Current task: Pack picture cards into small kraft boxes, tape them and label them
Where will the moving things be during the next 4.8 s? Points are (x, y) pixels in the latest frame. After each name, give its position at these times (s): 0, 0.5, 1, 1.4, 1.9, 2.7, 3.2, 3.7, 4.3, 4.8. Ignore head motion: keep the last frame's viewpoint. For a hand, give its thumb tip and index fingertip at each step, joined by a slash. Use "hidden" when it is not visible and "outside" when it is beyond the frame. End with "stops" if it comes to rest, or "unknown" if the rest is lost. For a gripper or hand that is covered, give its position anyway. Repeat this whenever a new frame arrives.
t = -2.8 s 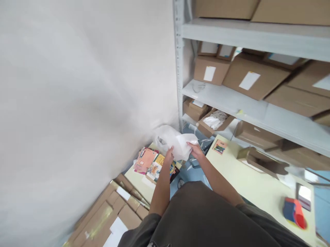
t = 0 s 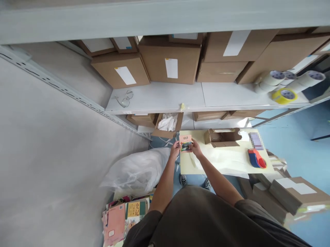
pink pack of picture cards: (186, 143) (201, 157) (198, 156) (201, 154) (212, 159) (205, 156) (210, 155) (205, 160) (212, 157) (211, 158)
white foam wrapping sheet: (217, 161) (217, 161) (216, 158) (218, 160) (222, 163) (211, 160) (214, 157) (207, 161) (213, 159) (211, 161)
left hand: (182, 145)/(180, 141) (193, 159)/(189, 155) (195, 160)/(196, 160) (203, 161)/(203, 160) (217, 169)/(215, 160) (205, 163)/(202, 159) (211, 164)/(210, 159) (201, 162)/(199, 159) (215, 164)/(214, 159) (209, 163)/(207, 161)
right hand: (189, 145)/(190, 139) (207, 158)/(209, 154) (198, 166)/(197, 161) (204, 162)/(201, 160) (223, 163)/(220, 161) (209, 158)/(205, 158) (219, 161)/(216, 159) (208, 161)/(205, 161) (224, 163)/(221, 161) (215, 163)/(216, 163)

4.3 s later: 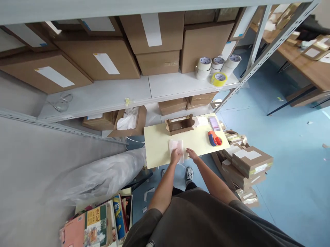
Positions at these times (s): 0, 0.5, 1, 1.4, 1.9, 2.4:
pink pack of picture cards: (176, 147) (174, 149) (171, 148) (178, 139) (201, 129) (187, 135)
white foam wrapping sheet: (177, 149) (175, 151) (171, 150) (176, 142) (198, 131) (186, 135)
small kraft box: (180, 125) (180, 125) (180, 125) (180, 125) (177, 125) (172, 133)
left hand: (179, 153)/(179, 149) (174, 154)/(173, 152) (167, 150)/(166, 146) (173, 140)/(172, 137) (173, 135)/(175, 130) (173, 143)/(175, 141)
right hand: (185, 150)/(184, 149) (177, 151)/(179, 151) (175, 150)/(177, 148) (183, 145)/(185, 142) (206, 136)/(207, 134) (193, 138)/(195, 135)

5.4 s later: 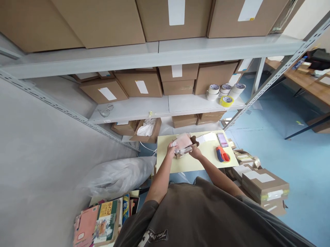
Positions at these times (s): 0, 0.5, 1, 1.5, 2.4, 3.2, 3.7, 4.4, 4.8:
small kraft box: (186, 148) (185, 148) (186, 146) (182, 149) (180, 146) (180, 149) stops
left hand: (179, 144)/(176, 141) (179, 146)/(176, 141) (177, 147)/(174, 141) (172, 154)/(171, 148) (176, 145)/(173, 144) (173, 157)/(174, 151) (173, 157)/(173, 151) (172, 151)/(173, 146) (173, 153)/(173, 149)

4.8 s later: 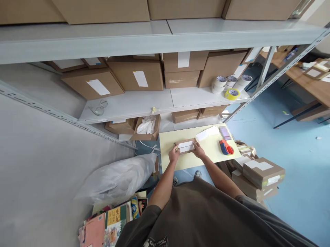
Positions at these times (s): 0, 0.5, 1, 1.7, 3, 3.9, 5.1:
small kraft box: (186, 147) (195, 147) (199, 147) (200, 148) (201, 148) (201, 148) (203, 147)
orange and blue tape dispenser: (226, 148) (226, 148) (224, 144) (204, 144) (214, 144) (210, 144) (231, 146)
left hand: (179, 150)/(178, 145) (187, 149)/(187, 145) (192, 148)/(190, 145) (195, 149)/(193, 146) (182, 142)/(184, 144) (189, 147)/(186, 148) (195, 144)/(194, 147)
right hand: (192, 150)/(193, 142) (215, 146)/(217, 138) (224, 147)/(225, 148) (209, 149)/(207, 144) (216, 148)/(219, 146) (214, 147)/(214, 144) (234, 146)/(238, 146)

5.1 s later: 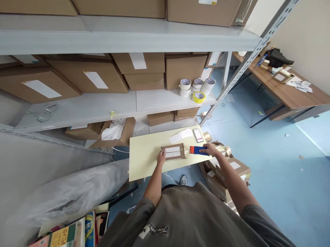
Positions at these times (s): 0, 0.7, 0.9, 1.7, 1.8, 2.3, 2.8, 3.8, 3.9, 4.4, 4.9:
small kraft box: (173, 152) (158, 156) (164, 155) (160, 155) (156, 155) (167, 157) (171, 155) (160, 155) stops
orange and blue tape dispenser: (198, 150) (158, 151) (165, 152) (170, 153) (162, 152) (167, 156) (197, 158) (167, 153) (175, 152) (171, 151) (172, 149)
left hand: (165, 150)/(165, 152) (150, 148)/(153, 150) (156, 149)/(158, 152) (147, 149)/(147, 149) (146, 148)/(146, 147) (158, 153)/(159, 154) (162, 152)/(162, 152) (152, 149)/(155, 152) stops
right hand: (198, 151)/(204, 151) (159, 152)/(165, 151) (166, 153)/(171, 153) (172, 153)/(176, 154) (164, 153)/(168, 153) (167, 157)/(172, 155) (199, 159)/(203, 159) (170, 154)/(174, 152) (177, 154)/(181, 152) (172, 151)/(175, 150) (169, 152)/(171, 147)

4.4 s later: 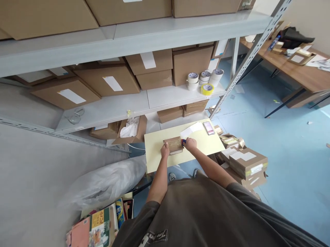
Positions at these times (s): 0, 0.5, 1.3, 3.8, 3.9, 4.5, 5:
small kraft box: (173, 145) (174, 145) (173, 145) (172, 141) (172, 141) (172, 138) (172, 138)
orange and blue tape dispenser: (184, 143) (184, 140) (184, 140) (203, 139) stops
left hand: (166, 142)/(168, 144) (166, 142)/(168, 145) (166, 143)/(168, 145) (168, 138)/(168, 135) (174, 133)/(174, 130) (186, 132)/(184, 128) (186, 130)/(186, 129)
right hand: (185, 142)/(188, 141) (182, 143)/(183, 139) (184, 141)/(186, 138) (187, 142)/(188, 134) (190, 137)/(190, 130) (190, 131)/(190, 128) (190, 128)/(192, 129)

